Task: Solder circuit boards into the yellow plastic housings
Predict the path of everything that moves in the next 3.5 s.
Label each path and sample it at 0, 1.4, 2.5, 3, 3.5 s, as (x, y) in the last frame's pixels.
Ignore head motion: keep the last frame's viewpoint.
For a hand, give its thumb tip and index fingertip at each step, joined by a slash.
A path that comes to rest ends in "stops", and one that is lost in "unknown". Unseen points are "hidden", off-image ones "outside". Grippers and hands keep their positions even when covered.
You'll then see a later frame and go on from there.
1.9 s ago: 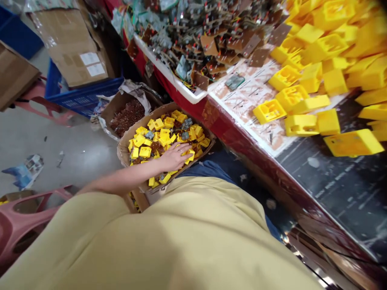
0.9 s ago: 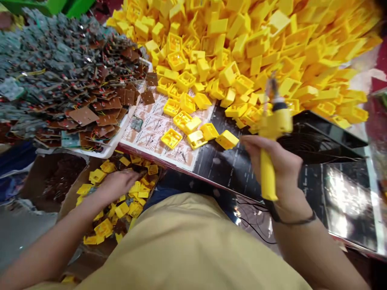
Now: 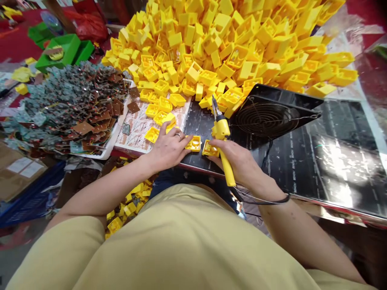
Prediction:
yellow soldering gun: (222, 139) (228, 140) (237, 136) (236, 136) (226, 133)
yellow plastic housing: (193, 144) (182, 141) (199, 146) stops
brown circuit board: (134, 93) (134, 93) hidden (125, 73) (191, 148)
left hand: (190, 150)/(193, 139) (180, 150)/(183, 141) (160, 89)/(158, 87) (123, 69)/(121, 76) (197, 138)/(188, 149)
right hand: (212, 157)/(209, 145) (211, 157)/(212, 143) (215, 151)/(220, 133) (219, 148)/(220, 134) (200, 154)/(195, 141)

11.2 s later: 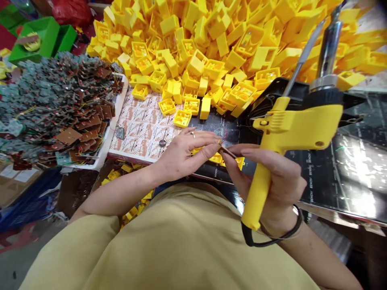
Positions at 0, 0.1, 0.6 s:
yellow soldering gun: (290, 137) (285, 140) (264, 148)
brown circuit board: (227, 151) (223, 152) (218, 158)
right hand: (225, 160)/(240, 148) (225, 162)/(232, 152) (218, 168)/(218, 165)

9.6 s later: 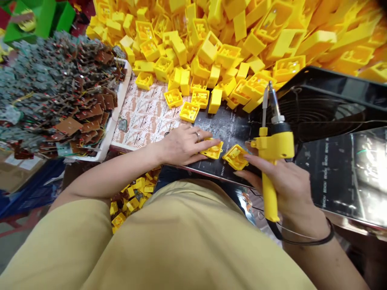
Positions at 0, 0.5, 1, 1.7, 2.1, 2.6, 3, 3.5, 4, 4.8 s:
yellow soldering gun: (273, 153) (256, 143) (257, 144) (219, 132) (250, 128) (271, 124) (271, 123) (251, 133) (252, 133) (242, 129)
yellow plastic housing: (236, 156) (230, 152) (232, 155) (207, 149) (229, 154) (229, 154) (229, 154) (229, 154) (229, 154) (226, 151)
yellow plastic housing: (212, 148) (192, 114) (205, 148) stops
green circuit board: (123, 125) (123, 125) (123, 125) (142, 106) (208, 146) (222, 137) (221, 137) (211, 153) (211, 152) (167, 146)
left hand: (204, 159)/(215, 141) (194, 122)/(188, 101) (177, 141)/(191, 146) (143, 96)/(139, 102) (217, 136)/(221, 138) (202, 141)/(209, 124) (204, 151)/(203, 149) (191, 132)/(194, 128) (193, 153)/(213, 139) (190, 135)/(191, 138)
right hand: (237, 170)/(244, 158) (222, 166)/(232, 150) (230, 160)/(235, 145) (204, 158)/(202, 142) (206, 161)/(222, 140) (216, 154)/(240, 133) (214, 154)/(239, 135) (210, 163)/(226, 149) (209, 162)/(228, 147) (206, 160)/(215, 138)

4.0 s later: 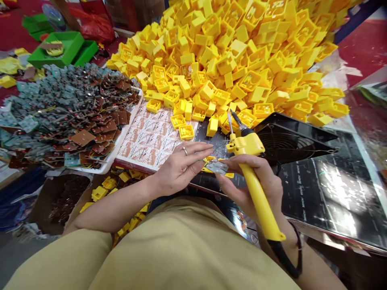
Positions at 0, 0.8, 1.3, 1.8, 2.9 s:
yellow soldering gun: (248, 153) (238, 150) (257, 162) (252, 192) hidden
green circuit board: (217, 167) (177, 161) hidden hidden hidden
left hand: (203, 167)/(218, 156) (197, 152)/(198, 155) (196, 161)/(195, 163) (195, 163)/(195, 164) (197, 160)/(198, 161)
right hand: (216, 175)/(231, 163) (209, 175)/(218, 156) (249, 183)/(246, 170) (251, 202)/(255, 192) unknown

